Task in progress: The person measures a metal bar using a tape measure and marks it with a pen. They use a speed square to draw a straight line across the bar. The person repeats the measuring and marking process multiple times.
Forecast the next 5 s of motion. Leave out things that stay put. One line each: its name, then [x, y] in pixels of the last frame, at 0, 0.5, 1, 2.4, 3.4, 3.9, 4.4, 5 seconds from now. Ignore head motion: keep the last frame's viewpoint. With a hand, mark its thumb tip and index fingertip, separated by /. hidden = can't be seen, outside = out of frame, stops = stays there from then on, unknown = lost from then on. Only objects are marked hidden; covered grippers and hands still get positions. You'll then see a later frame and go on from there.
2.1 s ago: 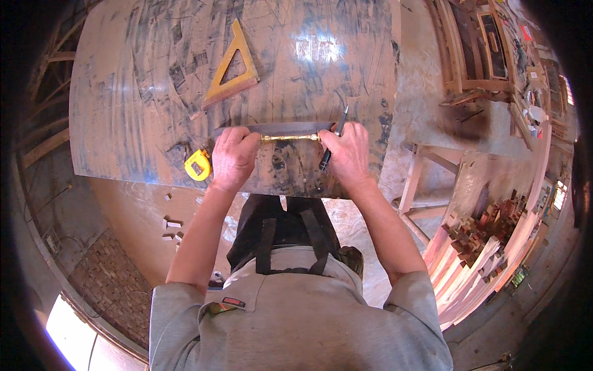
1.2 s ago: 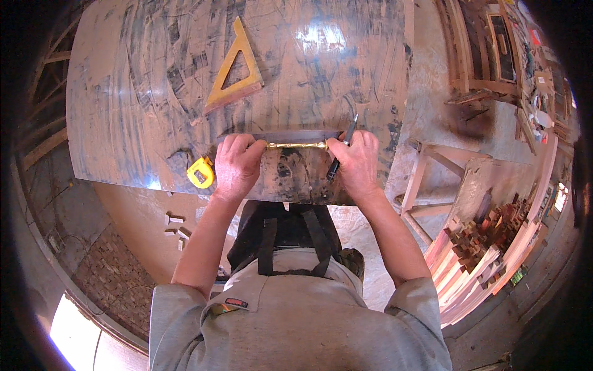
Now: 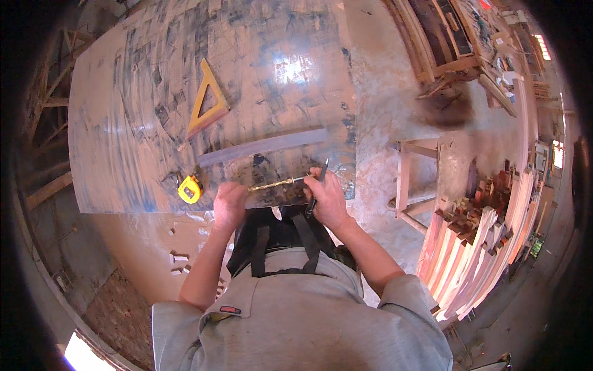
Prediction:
yellow tape measure: [189, 190] [189, 190] [189, 179] [282, 157] [282, 147] stops
black pen: [317, 189] [339, 198] [348, 204] [358, 135] [350, 131] [372, 128] [349, 131] [346, 131]
left hand: [244, 193]/[245, 191] [241, 182]/[240, 175] [204, 189]/[194, 170] [236, 169]/[233, 170] [246, 157]/[239, 160] [241, 158]/[235, 160] stops
right hand: [309, 191]/[308, 180] [327, 200]/[332, 186] [332, 197]/[335, 191] [344, 143]/[344, 147] [340, 135]/[341, 135] [363, 115]/[351, 122] [326, 122]/[325, 124] [323, 123]/[321, 125]

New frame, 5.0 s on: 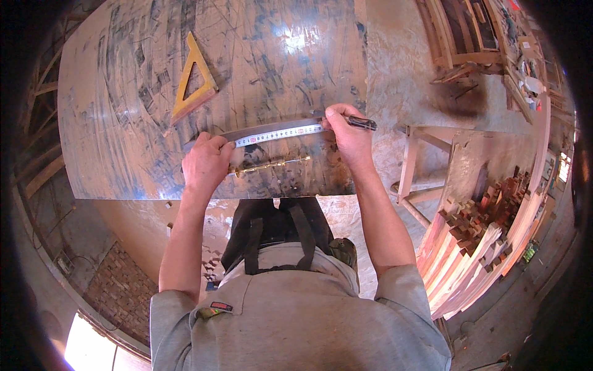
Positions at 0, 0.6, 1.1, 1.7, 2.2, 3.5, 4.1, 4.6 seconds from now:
right hand: [328, 109]/[325, 111] [321, 113]/[319, 119] [324, 113]/[325, 118] [323, 113]/[322, 119] [321, 114]/[323, 120] [317, 117]/[319, 122] [319, 114]/[320, 121] [314, 118]/[314, 120]

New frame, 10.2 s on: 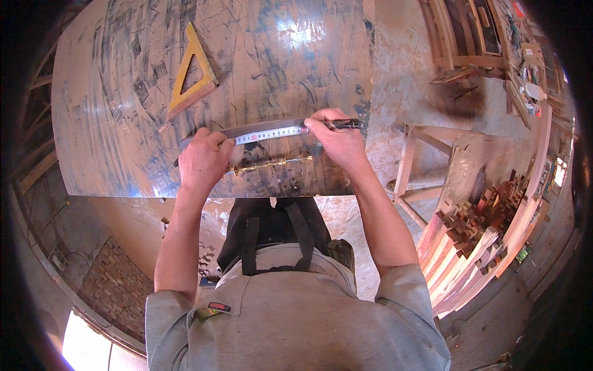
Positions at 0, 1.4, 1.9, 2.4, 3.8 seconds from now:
yellow tape measure: [271, 134] [270, 134] [271, 134] [265, 163] [217, 148]
black pen: [335, 124] [333, 124] [338, 123] [347, 155] [271, 145]
left hand: [229, 141]/[224, 142] [229, 141]/[224, 142] [229, 141]/[223, 142] [217, 175]/[214, 174] [184, 155]/[181, 156]
right hand: [306, 123]/[311, 123] [304, 124]/[311, 124] [308, 121]/[312, 118] [332, 145]/[331, 133] [271, 141]/[259, 126]

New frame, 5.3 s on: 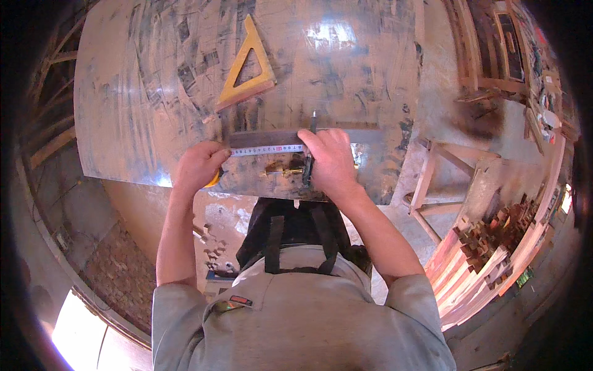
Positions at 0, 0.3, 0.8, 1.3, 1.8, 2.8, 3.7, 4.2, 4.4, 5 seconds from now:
black pen: [309, 153] [310, 151] [301, 147] [301, 145] [301, 144] [313, 128] [308, 125] stops
right hand: [311, 150]/[303, 136] [310, 146]/[304, 131] [299, 142]/[295, 131] [297, 142]/[294, 129] [298, 142]/[294, 129] [290, 119]/[288, 120] [286, 121]/[286, 127] stops

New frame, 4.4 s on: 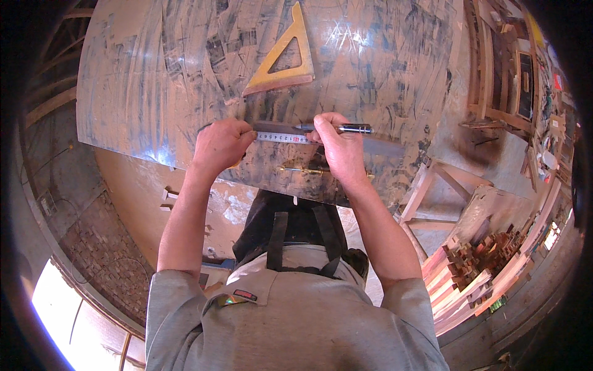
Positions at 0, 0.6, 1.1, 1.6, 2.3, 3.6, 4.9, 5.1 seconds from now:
right hand: [316, 117]/[312, 125] [316, 117]/[313, 126] [317, 116]/[312, 127] [313, 119]/[312, 128] [307, 125]/[311, 131] [304, 129]/[308, 133] stops

